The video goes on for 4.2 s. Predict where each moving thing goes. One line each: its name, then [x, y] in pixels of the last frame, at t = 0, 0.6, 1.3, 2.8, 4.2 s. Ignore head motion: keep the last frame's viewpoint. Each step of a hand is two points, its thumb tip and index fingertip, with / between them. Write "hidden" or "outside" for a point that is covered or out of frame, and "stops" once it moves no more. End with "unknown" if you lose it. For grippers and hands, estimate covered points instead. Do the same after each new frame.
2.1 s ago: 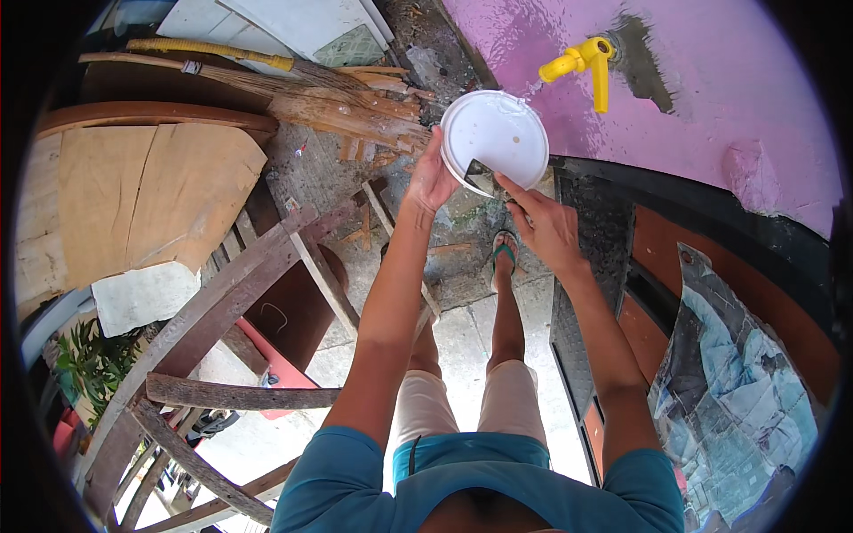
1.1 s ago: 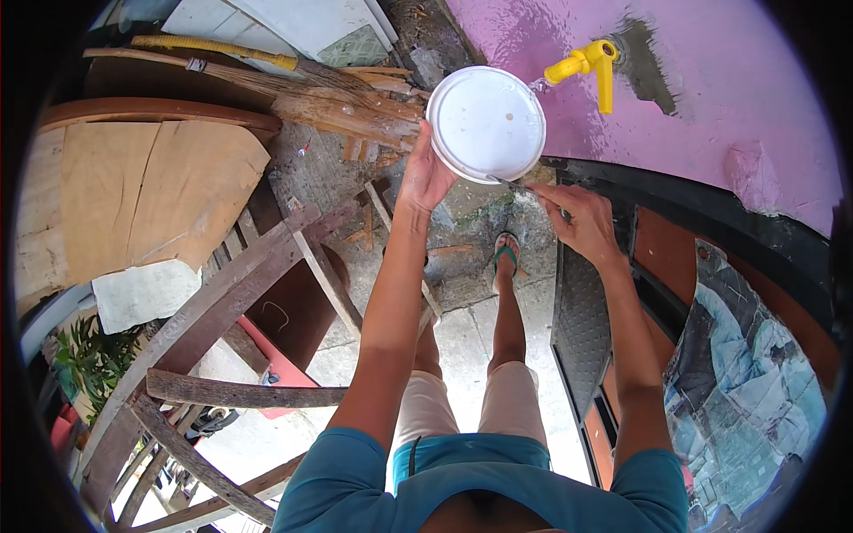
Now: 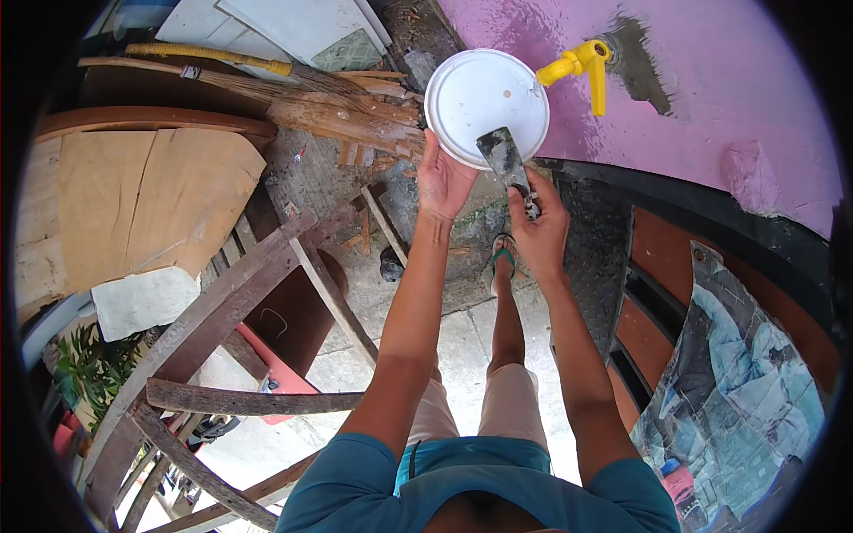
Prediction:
round white plastic lid: [486, 108] [505, 130] [532, 146] [478, 111] [502, 153]
metal scraper with black handle: [512, 171] [553, 170] [566, 196] [536, 134] [556, 181]
left hand: [426, 128]/[457, 108] [440, 92]/[470, 91] [486, 94]/[501, 102] [452, 108]/[443, 97] [554, 90]/[546, 88]
right hand: [514, 191]/[524, 169] [530, 171]/[533, 170] [540, 200]/[541, 197] [514, 147]/[535, 119] [540, 187]/[545, 178]

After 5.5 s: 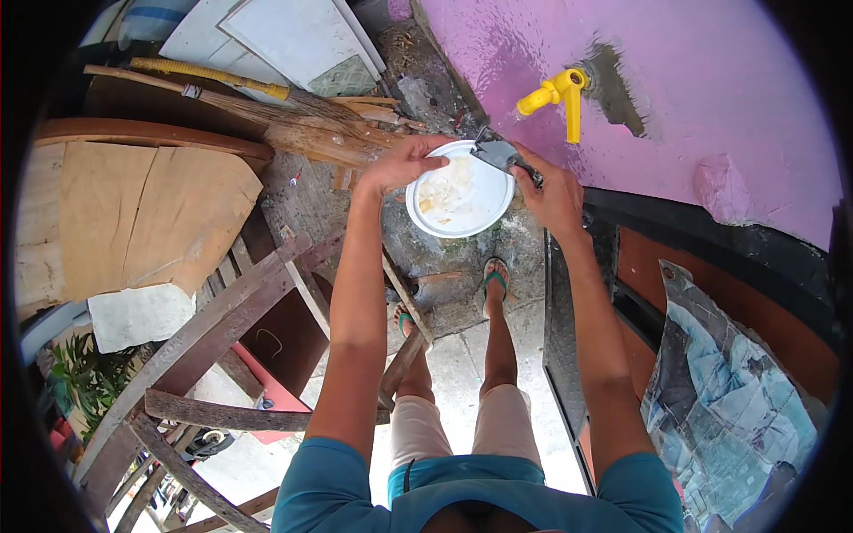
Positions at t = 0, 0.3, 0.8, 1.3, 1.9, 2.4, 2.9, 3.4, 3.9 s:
round white plastic lid: [460, 189] [461, 191] [465, 171] [483, 156] [477, 155] [476, 167] [458, 145] [442, 167] [482, 148]
metal scraper with black handle: [508, 159] [520, 157] [531, 151] [477, 200] [514, 147] [472, 184] [502, 146] [502, 161] [551, 274]
left hand: [451, 162]/[462, 146] [451, 180]/[471, 152] [443, 142]/[447, 132] [418, 121]/[462, 129] [411, 138]/[450, 130] [413, 137]/[454, 138] [450, 134]/[449, 130] [401, 150]/[413, 153] [419, 133]/[454, 127]
right hand: [516, 168]/[516, 140] [523, 163]/[526, 137] [525, 160]/[538, 143] [492, 215]/[496, 194] [515, 172]/[525, 135] [497, 194]/[477, 162] [507, 130]/[492, 131] [501, 155]/[496, 139] [545, 278]/[554, 257]

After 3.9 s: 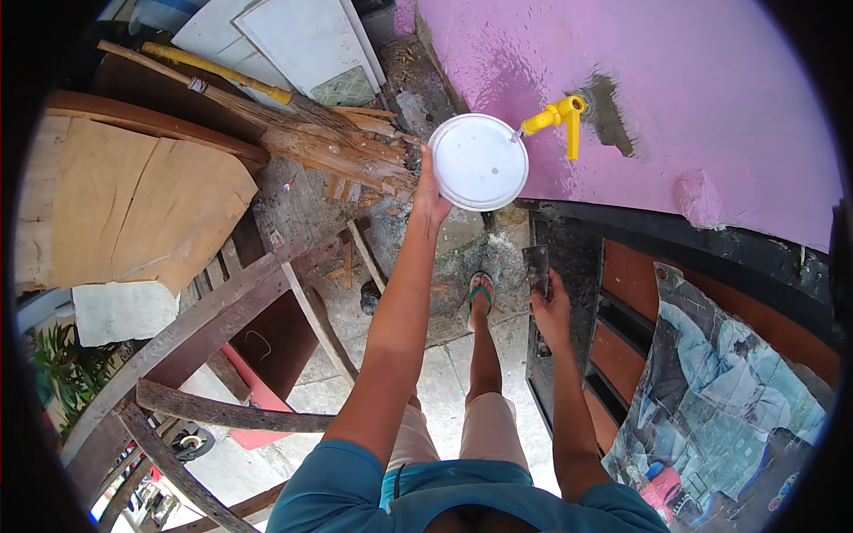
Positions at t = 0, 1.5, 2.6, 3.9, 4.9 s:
round white plastic lid: [477, 163] [488, 166] [493, 160] [465, 174] [419, 342]
metal scraper with black handle: [538, 284] [479, 237] [479, 237] [479, 237] hidden
yellow faucet handle: [573, 132] [573, 132] [578, 115] [573, 107] [606, 169]
left hand: [420, 145]/[452, 142] [430, 153]/[464, 148] [434, 153]/[472, 141] [393, 176]/[438, 153] [339, 367]/[380, 320]
right hand: [533, 288]/[542, 267] [553, 216]/[553, 209] [552, 91]/[577, 104] [553, 86]/[566, 91] [446, 399]/[448, 362]

